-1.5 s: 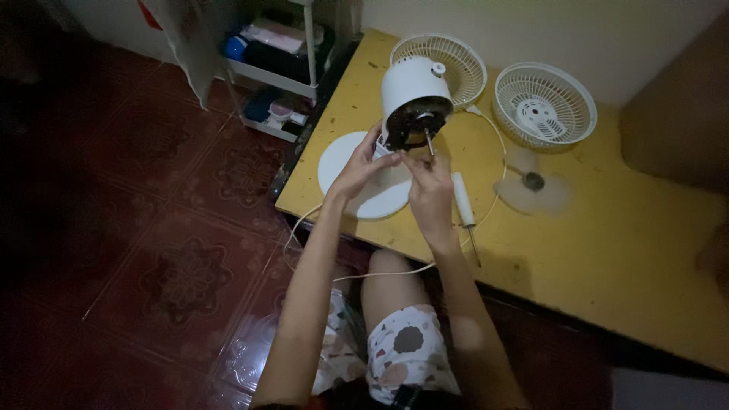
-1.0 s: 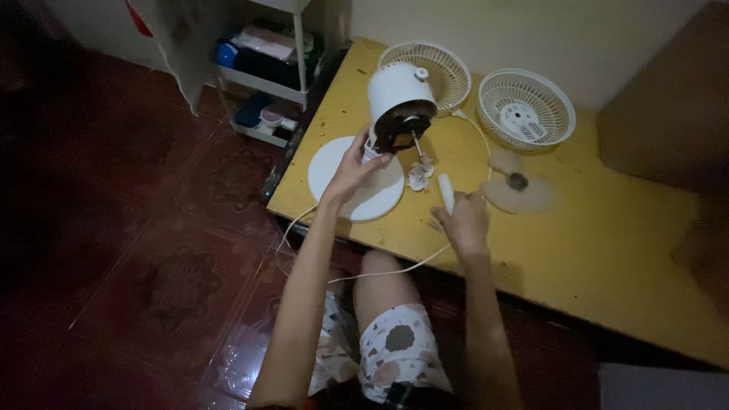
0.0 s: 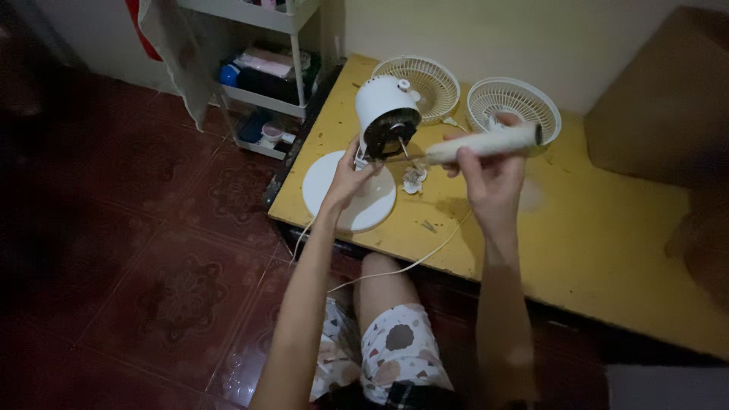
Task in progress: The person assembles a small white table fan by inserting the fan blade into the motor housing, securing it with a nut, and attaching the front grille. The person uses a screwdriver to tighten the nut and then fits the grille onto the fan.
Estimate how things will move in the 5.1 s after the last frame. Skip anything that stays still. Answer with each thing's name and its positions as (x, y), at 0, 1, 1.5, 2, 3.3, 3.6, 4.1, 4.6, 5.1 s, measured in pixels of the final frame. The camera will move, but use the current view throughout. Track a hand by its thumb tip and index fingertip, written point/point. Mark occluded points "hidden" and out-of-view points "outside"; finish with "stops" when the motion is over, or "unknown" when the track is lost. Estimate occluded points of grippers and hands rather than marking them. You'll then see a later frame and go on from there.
white-handled screwdriver: (469, 147) (409, 120) (403, 112) (401, 109) (410, 117) (394, 117) (404, 113) (398, 108) (402, 122)
right hand: (464, 153)/(492, 122) (398, 122)/(421, 102) (405, 99)/(411, 78) (412, 85)/(407, 66) (394, 79)/(411, 80) (406, 74)/(376, 73) (393, 64)/(397, 63) (391, 65)/(386, 75) (388, 86)/(398, 81)

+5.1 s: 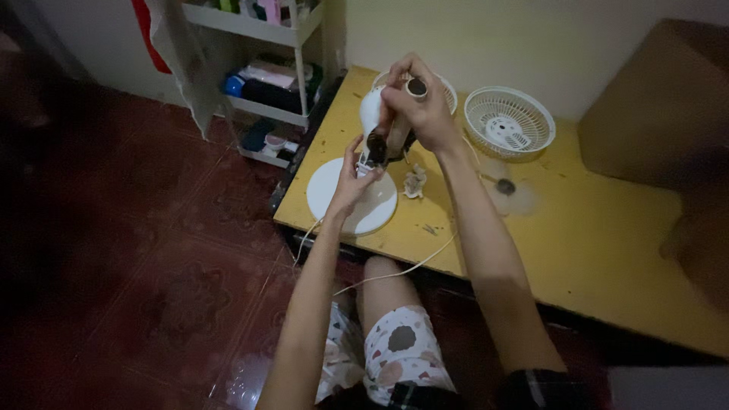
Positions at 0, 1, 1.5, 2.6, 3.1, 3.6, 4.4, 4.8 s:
white-handled screwdriver: (400, 128) (379, 119) (388, 127) (385, 118) (382, 126) (379, 133) (397, 117) (392, 119)
right hand: (387, 94)/(396, 90) (361, 70)/(366, 79) (370, 96)/(373, 94) (377, 79)/(372, 86) (357, 84)/(367, 96) (358, 104)/(368, 96) (390, 80)/(398, 82) (388, 98)/(379, 85)

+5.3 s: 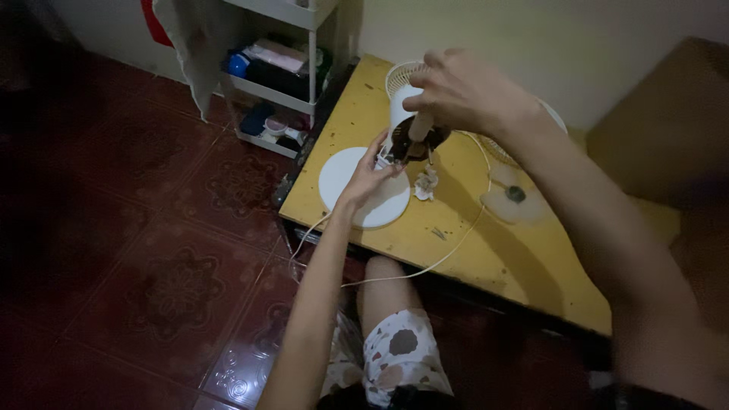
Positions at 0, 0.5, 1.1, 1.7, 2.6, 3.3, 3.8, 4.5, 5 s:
white-handled screwdriver: (421, 124) (427, 125) (409, 133) (415, 136) hidden hidden hidden (420, 137) (421, 137)
right hand: (442, 121)/(421, 107) (441, 138)/(460, 112) (416, 126)/(416, 114) (437, 130)/(443, 117) (407, 146)/(410, 127) (399, 128)/(416, 122) (429, 132)/(439, 123) (429, 143)/(433, 125) (409, 129)/(418, 123)

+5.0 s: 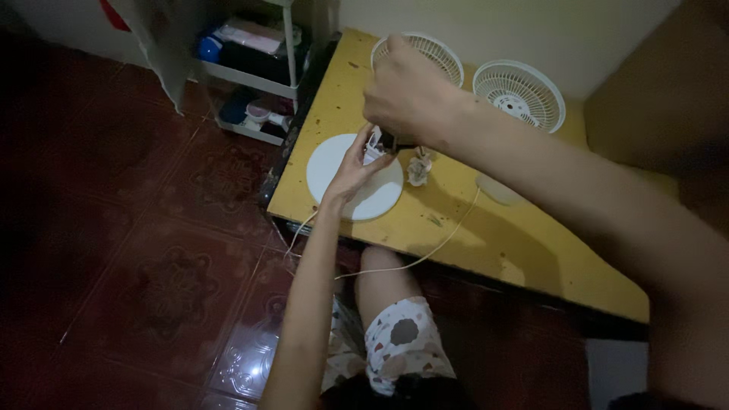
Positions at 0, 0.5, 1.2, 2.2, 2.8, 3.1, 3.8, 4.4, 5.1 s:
white-handled screwdriver: (411, 127) (413, 127) (417, 124) (498, 114) (509, 122) (515, 133) (469, 127) (426, 120) (426, 120)
left hand: (395, 158)/(375, 117) (396, 159)/(375, 115) (392, 159)/(372, 118) (379, 136)/(367, 111) (382, 159)/(374, 126) (387, 164)/(375, 133) (384, 155)/(369, 132) stops
right hand: (398, 120)/(406, 113) (425, 124)/(432, 106) (422, 140)/(430, 106) (488, 129)/(498, 124) (503, 142)/(504, 132) (512, 166)/(521, 136) (507, 120)/(481, 124) (436, 125)/(424, 127) (448, 116)/(429, 122)

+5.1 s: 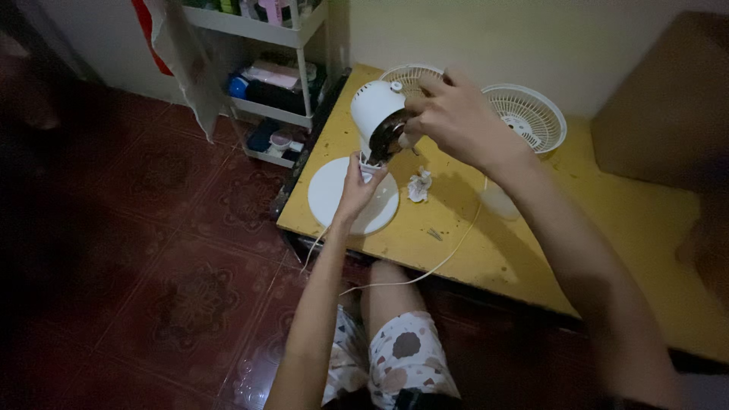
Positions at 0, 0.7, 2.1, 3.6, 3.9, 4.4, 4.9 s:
white-handled screwdriver: (412, 132) (409, 130) (398, 124) (361, 125) (368, 125) (398, 127) (461, 189)
left hand: (385, 166)/(372, 153) (387, 166)/(374, 152) (385, 169)/(372, 152) (388, 170)/(374, 156) (389, 171)/(371, 156) (387, 173)/(370, 150) (357, 143)/(368, 144)
right hand: (432, 128)/(415, 134) (420, 129)/(413, 134) (418, 141)/(415, 122) (403, 131)/(415, 124) (407, 136)/(424, 128) (442, 148)/(444, 137) (461, 211)/(474, 199)

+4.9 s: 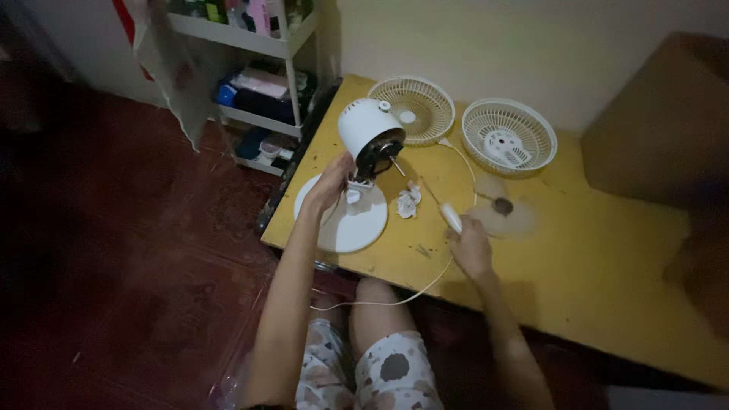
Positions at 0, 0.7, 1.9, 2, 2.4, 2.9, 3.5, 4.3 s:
white table fan body with motor and round base: (361, 169) (355, 170) (353, 169) (353, 167) (354, 170) (358, 166) (370, 153) (373, 151)
left hand: (346, 157)/(357, 158) (346, 162)/(350, 169) (348, 160)/(357, 166) (345, 159)/(355, 163) (345, 159)/(353, 167) (346, 158)/(348, 148) (375, 179)/(364, 141) (386, 179)/(364, 133)
right hand: (450, 229)/(463, 217) (414, 215)/(421, 199) (375, 189)/(371, 192) (378, 188)/(372, 191) (379, 189)/(374, 192) (369, 210)/(382, 184) (408, 140)/(415, 108) (409, 133)/(403, 102)

